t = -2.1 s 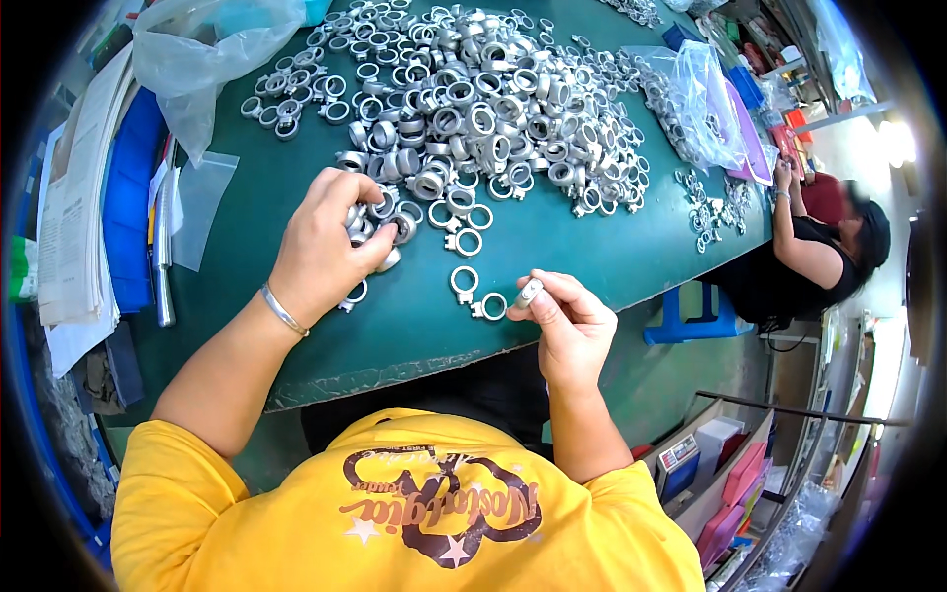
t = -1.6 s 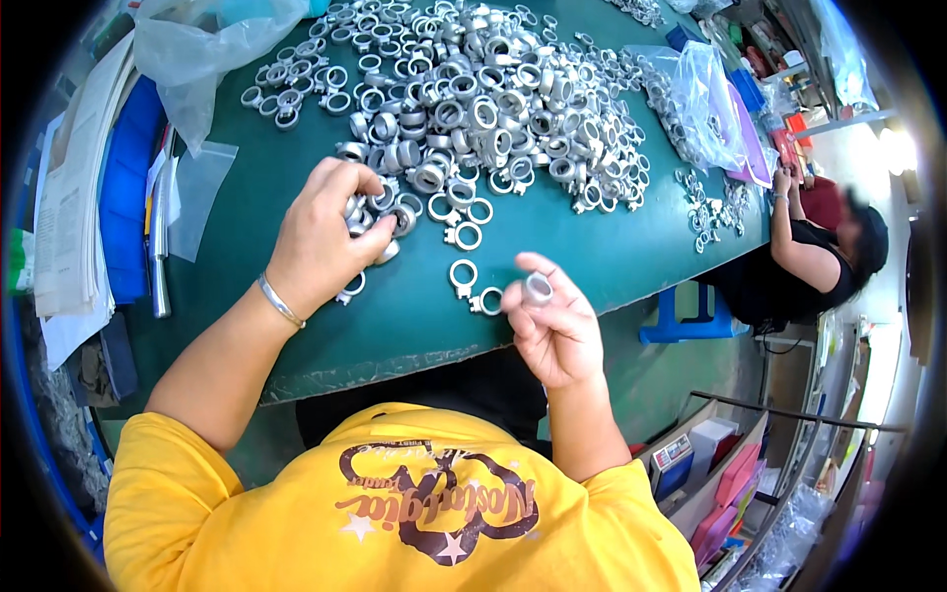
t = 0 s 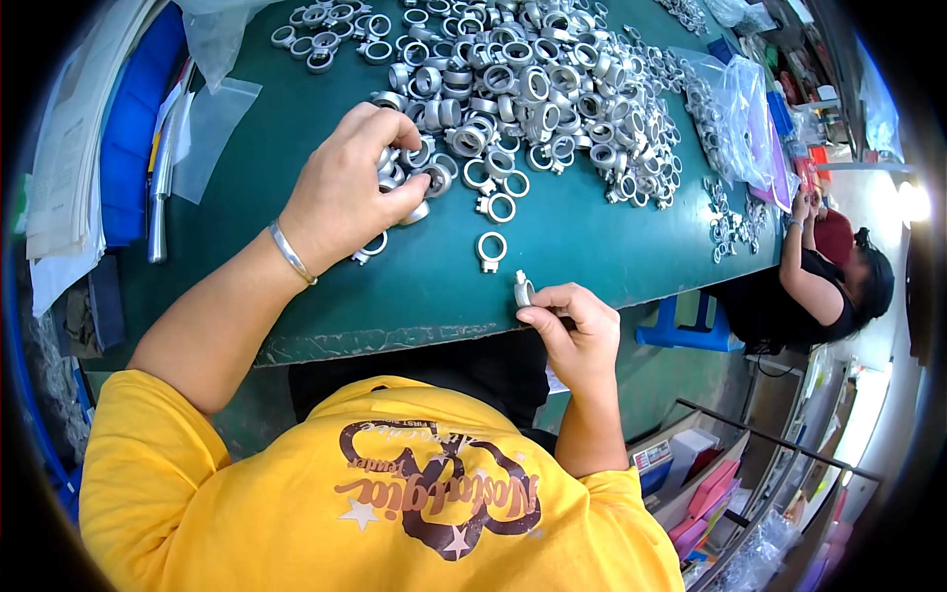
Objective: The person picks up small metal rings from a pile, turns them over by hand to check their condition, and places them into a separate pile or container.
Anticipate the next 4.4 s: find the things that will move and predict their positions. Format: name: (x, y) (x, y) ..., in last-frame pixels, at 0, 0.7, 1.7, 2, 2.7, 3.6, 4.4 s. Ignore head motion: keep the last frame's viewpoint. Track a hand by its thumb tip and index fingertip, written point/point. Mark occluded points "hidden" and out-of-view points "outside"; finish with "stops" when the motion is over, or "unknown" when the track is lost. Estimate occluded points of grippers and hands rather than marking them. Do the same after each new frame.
small silver metal ring: (524, 290) (520, 292) (532, 297) (535, 298) (529, 286) (542, 248) (568, 264)
right hand: (519, 309)/(534, 302) (517, 311)/(528, 302) (513, 306)/(545, 285) (511, 311)/(545, 286) (529, 286)/(542, 284) (535, 266)/(552, 231) (592, 267)/(580, 249)

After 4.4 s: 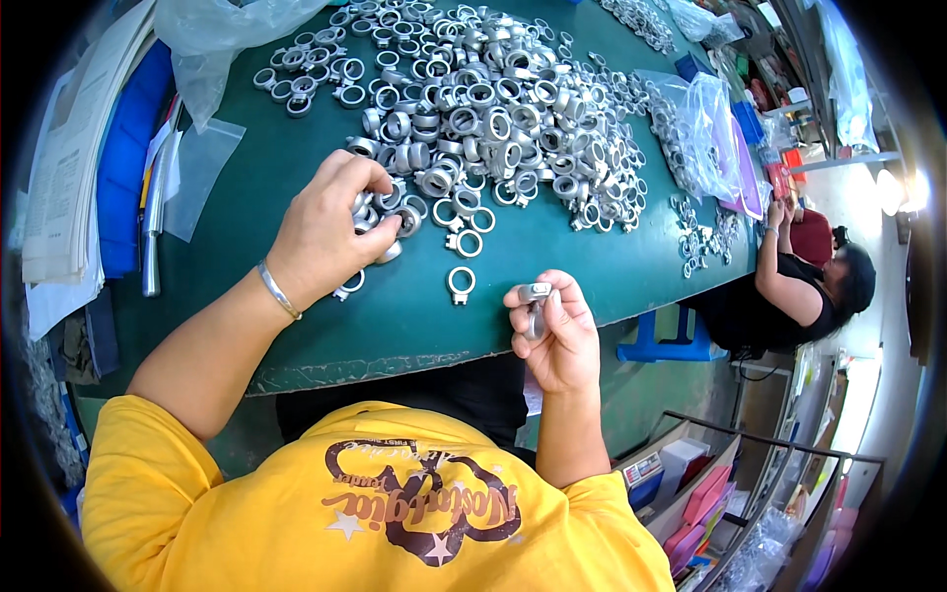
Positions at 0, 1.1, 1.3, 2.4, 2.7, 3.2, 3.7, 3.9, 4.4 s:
small silver metal ring: (534, 292) (516, 313) (531, 312) (593, 358) hidden hidden hidden hidden hidden
small silver metal ring: (460, 281) (476, 304) (503, 301) (569, 359) hidden hidden hidden hidden hidden
small silver metal ring: (468, 243) (468, 243) (468, 243) (468, 243) (468, 243) (479, 276) (496, 292) (499, 287) (542, 258)
right hand: (558, 292)/(545, 276) (484, 296)/(483, 283) (497, 296)/(488, 276) (566, 352)/(556, 343) (574, 327)/(578, 321) (473, 291)/(484, 282) (491, 311)/(497, 299) (505, 300)/(505, 280) (504, 254)/(505, 236)

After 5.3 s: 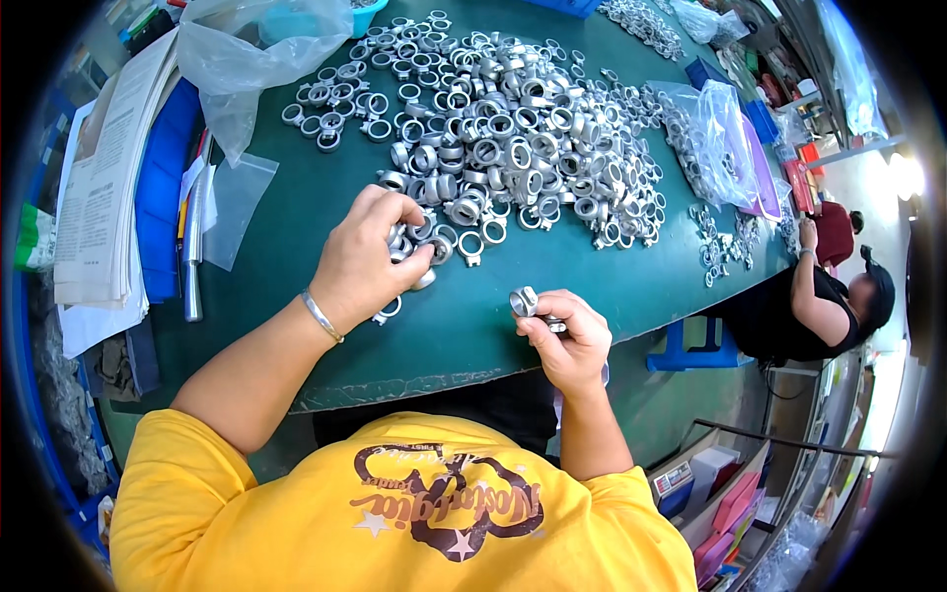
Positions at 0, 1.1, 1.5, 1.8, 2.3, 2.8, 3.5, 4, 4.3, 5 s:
small silver metal ring: (522, 302) (530, 282) hidden hidden hidden hidden hidden hidden hidden hidden
small silver metal ring: (493, 231) (498, 260) (523, 297) (531, 298) (594, 380) hidden hidden hidden hidden hidden
small silver metal ring: (471, 244) (471, 244) (471, 244) (471, 244) (471, 244) (471, 244) (518, 303) (514, 309) (512, 315) (498, 283)
small silver metal ring: hidden hidden hidden hidden hidden hidden (450, 277) (458, 270) (442, 271) (433, 250)
left hand: (424, 251)/(411, 223) (426, 250)/(414, 225) (424, 250)/(412, 224) (424, 252)/(413, 224) (421, 246)/(413, 227) (440, 273)/(449, 240) (449, 297)/(458, 266) (447, 286)/(459, 259) (435, 262)/(447, 246) (425, 245)/(433, 233)
right hand: (514, 321)/(530, 309) (493, 281)/(506, 273) (526, 291)/(508, 284) (531, 295)/(508, 289) (585, 370)/(576, 366) (559, 316)/(560, 307) (514, 308)/(522, 283) (512, 303)/(502, 297) (513, 306)/(504, 297) (471, 281)/(480, 264)

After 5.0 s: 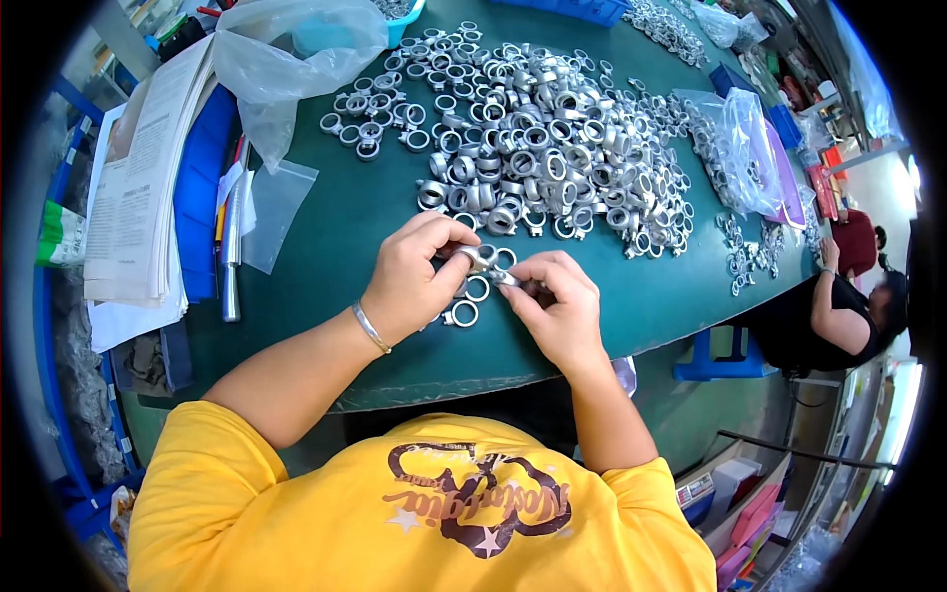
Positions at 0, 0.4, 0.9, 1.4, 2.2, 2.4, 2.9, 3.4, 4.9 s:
small silver metal ring: (533, 290) (564, 302) hidden hidden hidden hidden hidden hidden hidden
small silver metal ring: (471, 258) (469, 253) (444, 237) (446, 241) (447, 240) (448, 240) (449, 240) (452, 242) (476, 244)
small silver metal ring: (503, 277) (534, 298) hidden hidden hidden hidden hidden hidden hidden
small silver metal ring: (503, 259) (503, 259) (503, 261) (530, 286) (550, 316) (565, 314) (562, 316) (559, 319) hidden
small silver metal ring: (485, 255) (485, 255) (485, 255) (485, 255) (485, 255) (485, 255) (486, 254) (523, 305) hidden
left hand: (463, 252)/(471, 241) (460, 249)/(467, 238) (445, 233)/(459, 226) stops
right hand: (507, 288)/(515, 271) (538, 304)/(540, 285) (528, 275)/(512, 261) (532, 296)/(535, 273) (549, 312)/(536, 301) (558, 315)/(538, 298) (498, 277)/(502, 269) (520, 322)/(533, 310) (548, 331)/(556, 313)

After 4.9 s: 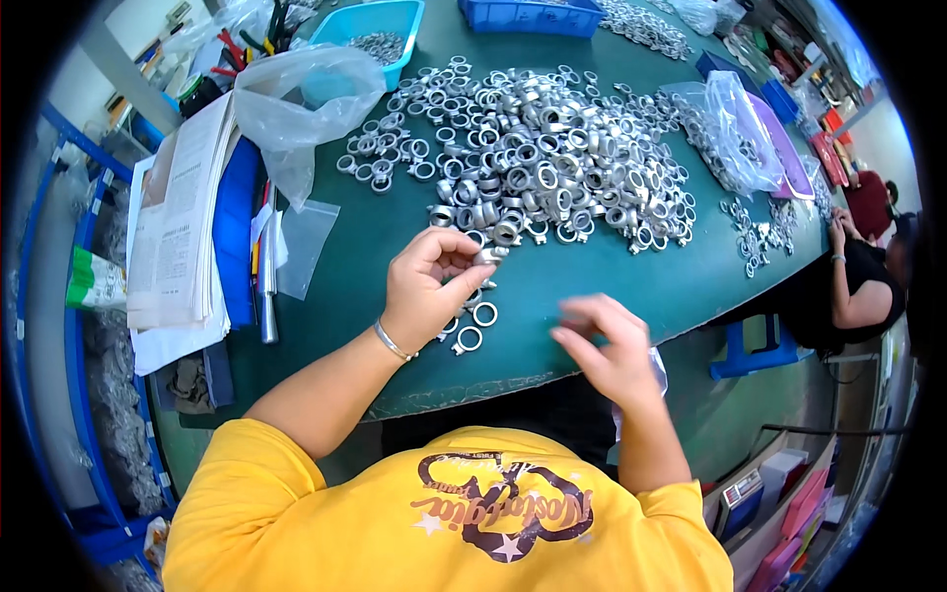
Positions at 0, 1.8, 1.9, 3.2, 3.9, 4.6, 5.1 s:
small silver metal ring: (485, 258) (506, 279) (506, 281) (525, 293) (551, 280) hidden hidden
small silver metal ring: hidden hidden hidden hidden (499, 295) (505, 286) (521, 284)
left hand: (486, 271)/(477, 250) (491, 284)/(493, 264) (493, 288)/(493, 266) (483, 314)/(496, 292) (493, 294)/(493, 281) (493, 295)/(507, 266) (497, 323)/(503, 294)
right hand: (561, 331)/(567, 313) (506, 298)/(510, 274) (505, 298)/(511, 275) (526, 288)/(517, 273) (547, 281)/(529, 266) (501, 302)/(513, 285) (523, 294)/(525, 277)

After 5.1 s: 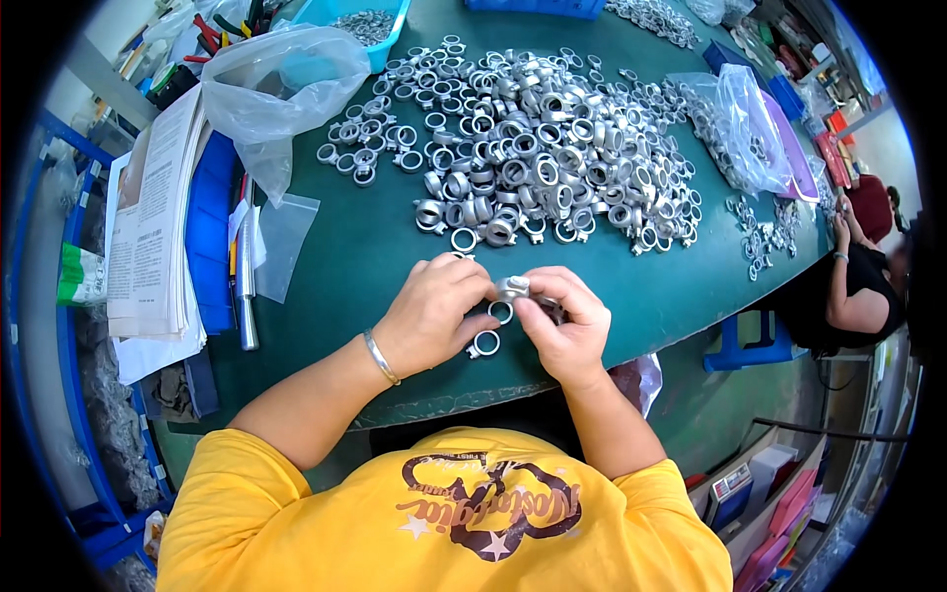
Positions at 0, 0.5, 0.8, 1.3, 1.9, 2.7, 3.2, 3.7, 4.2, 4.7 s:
small silver metal ring: (500, 312) (495, 290) (502, 295) (538, 286) (556, 282) hidden hidden hidden hidden hidden
small silver metal ring: (485, 342) (485, 342) (485, 342) (484, 334) (499, 293) (522, 320) hidden hidden hidden hidden
small silver metal ring: (515, 287) (561, 284) hidden hidden hidden hidden hidden hidden hidden hidden
small silver metal ring: hidden hidden hidden hidden hidden (499, 314) (502, 298) stops
left hand: (488, 325)/(496, 296) (482, 307)/(494, 279) (490, 305)/(494, 281) (482, 354)/(492, 327) (489, 314)/(490, 296) (501, 334)/(522, 294) (497, 309)/(498, 291) (492, 306)/(494, 290) stops
right hand: (517, 298)/(520, 280) (574, 280)/(552, 262) (501, 305)/(506, 284) (533, 290)/(528, 274) (551, 275)/(529, 270) (515, 310)/(514, 296) (525, 297)/(515, 282) (509, 310)/(511, 298) stops

